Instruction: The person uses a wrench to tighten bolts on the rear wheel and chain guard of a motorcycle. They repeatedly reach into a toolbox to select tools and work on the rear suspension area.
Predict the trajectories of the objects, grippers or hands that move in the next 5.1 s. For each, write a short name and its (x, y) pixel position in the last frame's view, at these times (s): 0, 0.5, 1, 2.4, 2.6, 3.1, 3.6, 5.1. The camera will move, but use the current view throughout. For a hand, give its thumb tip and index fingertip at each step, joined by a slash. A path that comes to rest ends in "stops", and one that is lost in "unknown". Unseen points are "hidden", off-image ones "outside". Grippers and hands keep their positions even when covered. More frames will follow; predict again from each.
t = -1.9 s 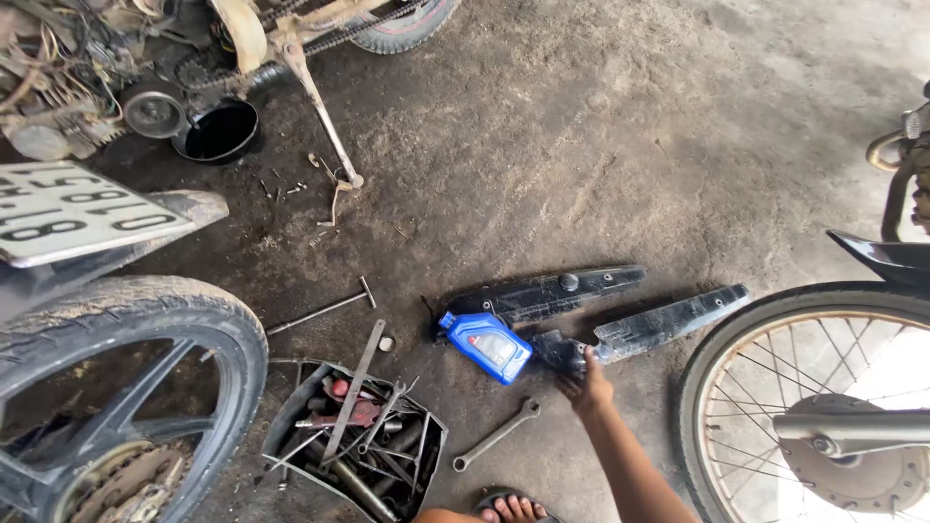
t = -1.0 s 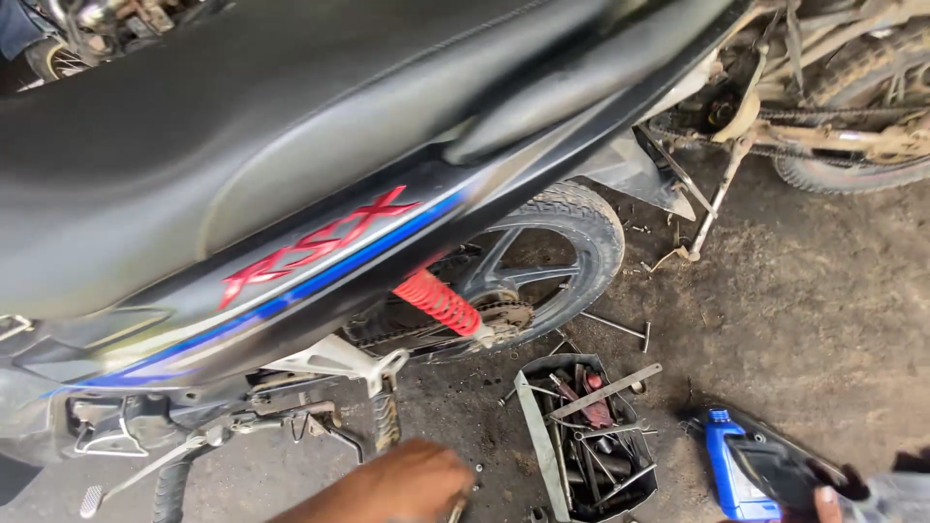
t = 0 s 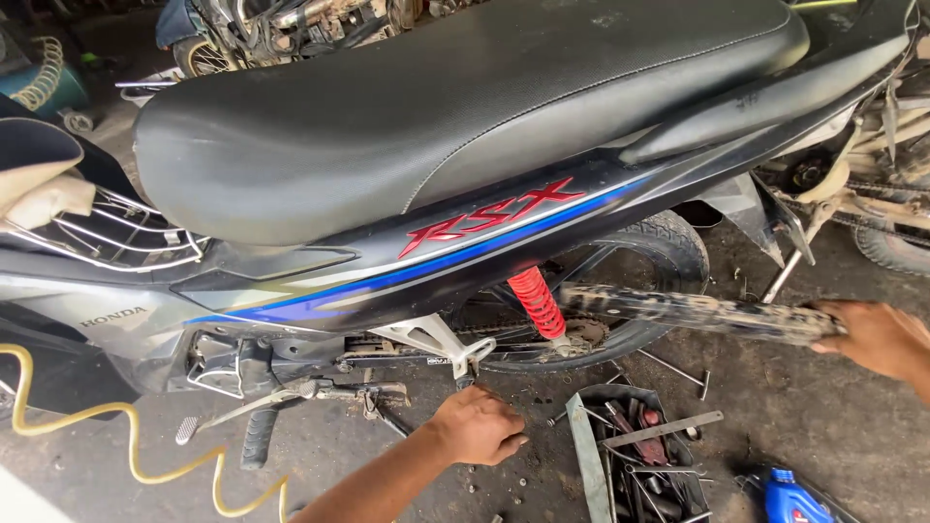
muddy upper chain guard: (697, 314) (571, 299) (493, 302) (482, 303) (481, 301) (491, 296) (489, 301) (489, 316)
left hand: (516, 442)/(497, 436) (528, 433)/(505, 431) (525, 411)/(518, 407) (524, 406)/(518, 402) (524, 404)/(517, 401) (524, 406)/(516, 402) (523, 407)/(516, 404) (399, 371)/(387, 341)
right hand: (808, 351)/(814, 308) (667, 304)/(655, 262) (578, 302)/(567, 265) (551, 291)/(528, 276) (548, 287)/(529, 275) (574, 306)/(560, 260) (578, 310)/(572, 267) (582, 328)/(586, 289)

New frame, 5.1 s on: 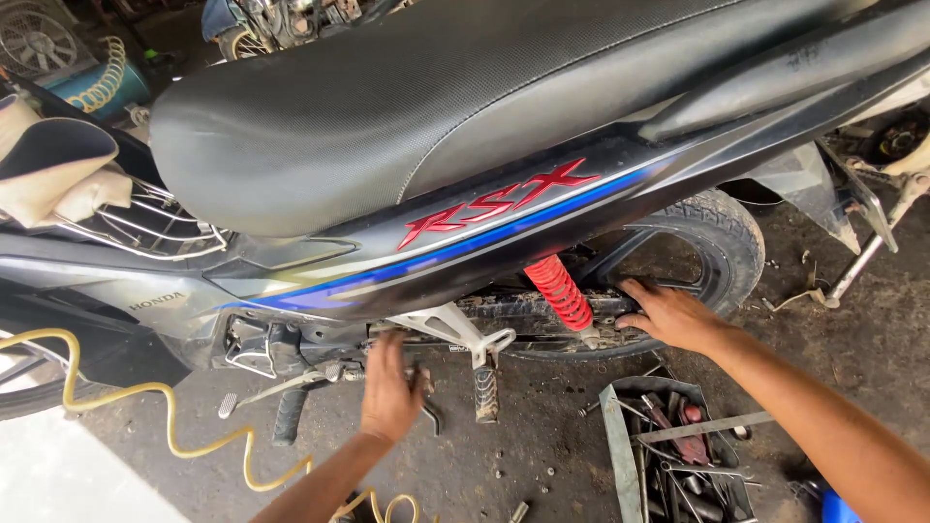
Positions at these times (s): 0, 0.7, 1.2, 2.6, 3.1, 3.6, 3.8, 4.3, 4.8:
muddy upper chain guard: (516, 309) (506, 311) (496, 311) (507, 310) (539, 314) (538, 314) (538, 316) (538, 322) (536, 313)
left hand: (417, 368)/(404, 337) (384, 339)/(376, 328) (385, 333)/(379, 307) (399, 365)/(404, 353) (550, 326)/(546, 303) (548, 319)/(544, 304) (546, 319)/(545, 302) (538, 318)/(538, 302) (541, 308)/(538, 299)
right hand: (617, 326)/(624, 282) (617, 330)/(616, 286) (603, 333)/(611, 294) (596, 372)/(597, 367) (612, 335)/(617, 333) (619, 327)/(610, 332) (618, 327)/(613, 339) (618, 329)/(598, 347) (494, 459)/(499, 447)

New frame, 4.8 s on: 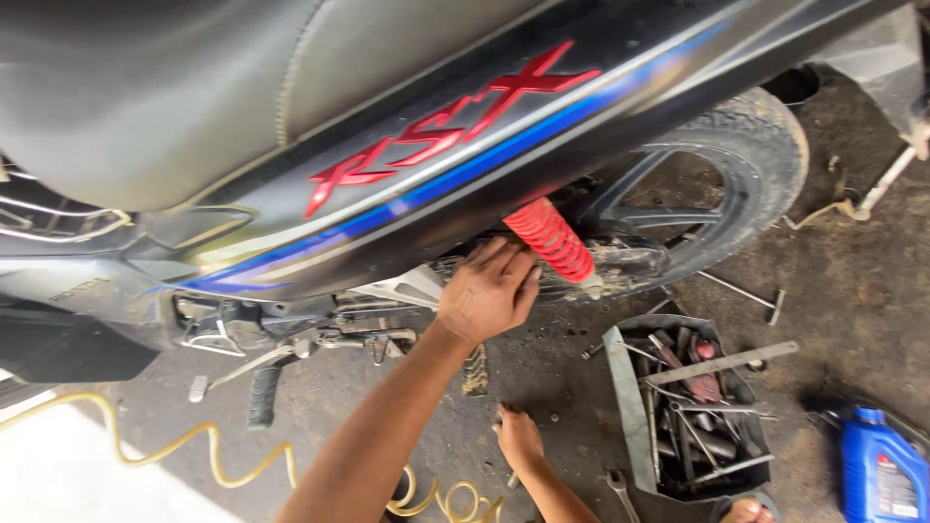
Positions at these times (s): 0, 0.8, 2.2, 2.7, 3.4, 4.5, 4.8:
muddy upper chain guard: (530, 272) (506, 272) (496, 277) (500, 274) (502, 274) (483, 262) (483, 262)
left hand: (536, 271)/(532, 261) (338, 331)/(344, 310) (337, 329)/(342, 307) (337, 328)/(340, 306) (331, 336)/(338, 314) (436, 402)/(437, 377) (439, 415)/(436, 395)
right hand: (494, 423)/(498, 410) (387, 321)/(394, 309) (385, 298)/(381, 304) (381, 298)/(377, 304) (384, 302)/(367, 321) (747, 396)/(751, 396) (745, 317)/(753, 313)

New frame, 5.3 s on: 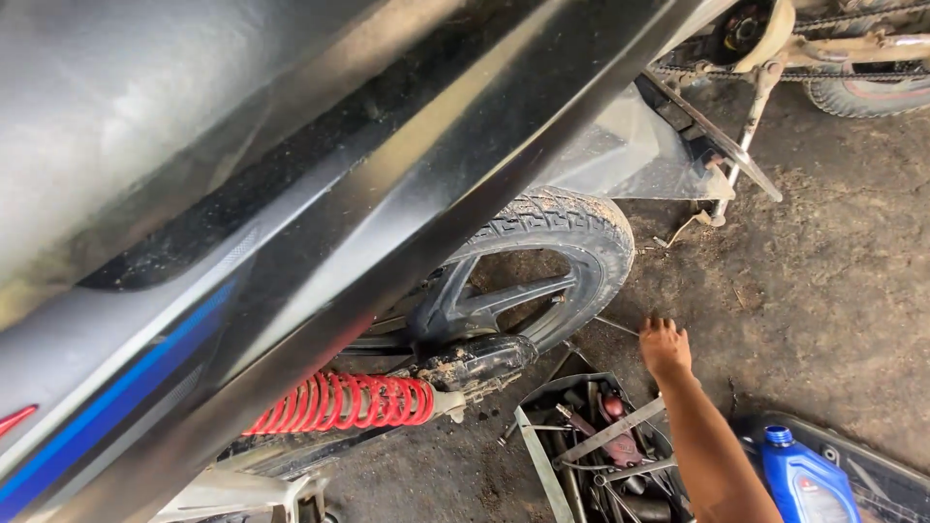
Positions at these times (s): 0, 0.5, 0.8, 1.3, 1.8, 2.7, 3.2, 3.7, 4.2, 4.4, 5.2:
T-handle socket wrench: (622, 327) (637, 356) (453, 477) outside (437, 518) outside outside outside outside outside outside
right hand: (649, 331)/(649, 320) (623, 405)/(625, 402) outside outside outside outside outside outside outside outside outside

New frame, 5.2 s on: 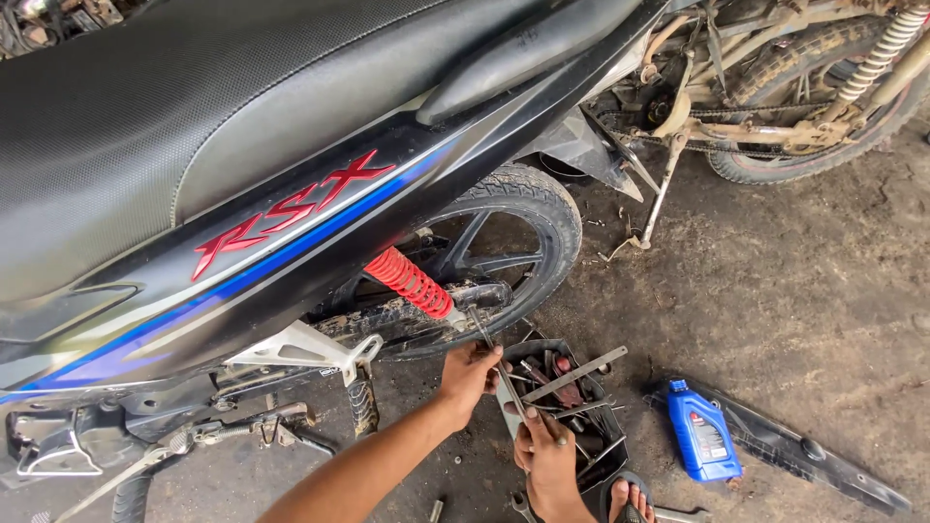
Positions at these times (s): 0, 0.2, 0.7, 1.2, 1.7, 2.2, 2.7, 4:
T-handle socket wrench: (501, 375) (500, 372) (498, 374) (395, 457) (326, 433) (324, 434) (327, 429) (314, 422)
left hand: (499, 351)/(499, 358) (539, 404)/(537, 410) (540, 416)/(533, 430) (391, 407)/(395, 401) (308, 384)/(300, 364) (311, 404)/(330, 403) (318, 395)/(325, 397) (316, 388)/(320, 390)

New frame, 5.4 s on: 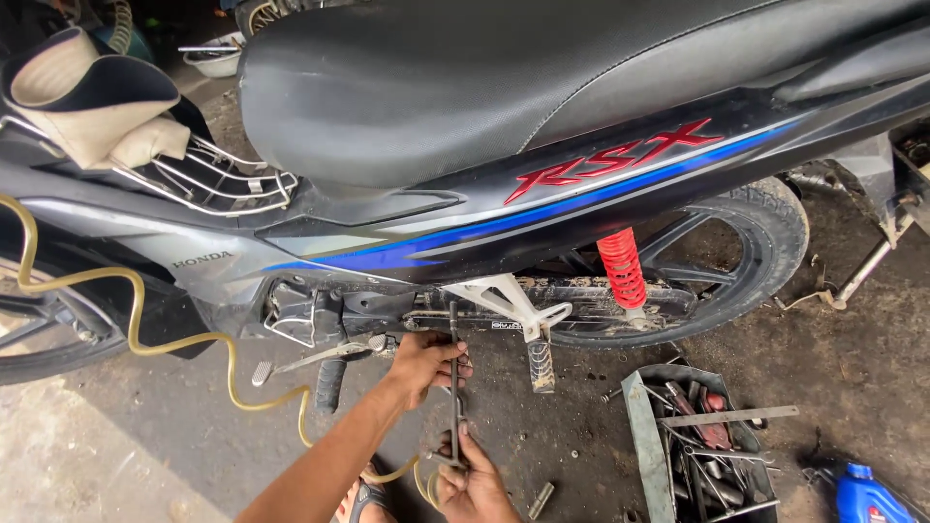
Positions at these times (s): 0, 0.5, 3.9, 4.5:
black lower chain guard: (824, 474) (824, 474) outside (641, 352)
T-handle socket wrench: (455, 384) (461, 380) (572, 433) (572, 433)
right hand: (460, 430)/(446, 435) (451, 410)/(435, 431) outside (716, 354)/(711, 370)

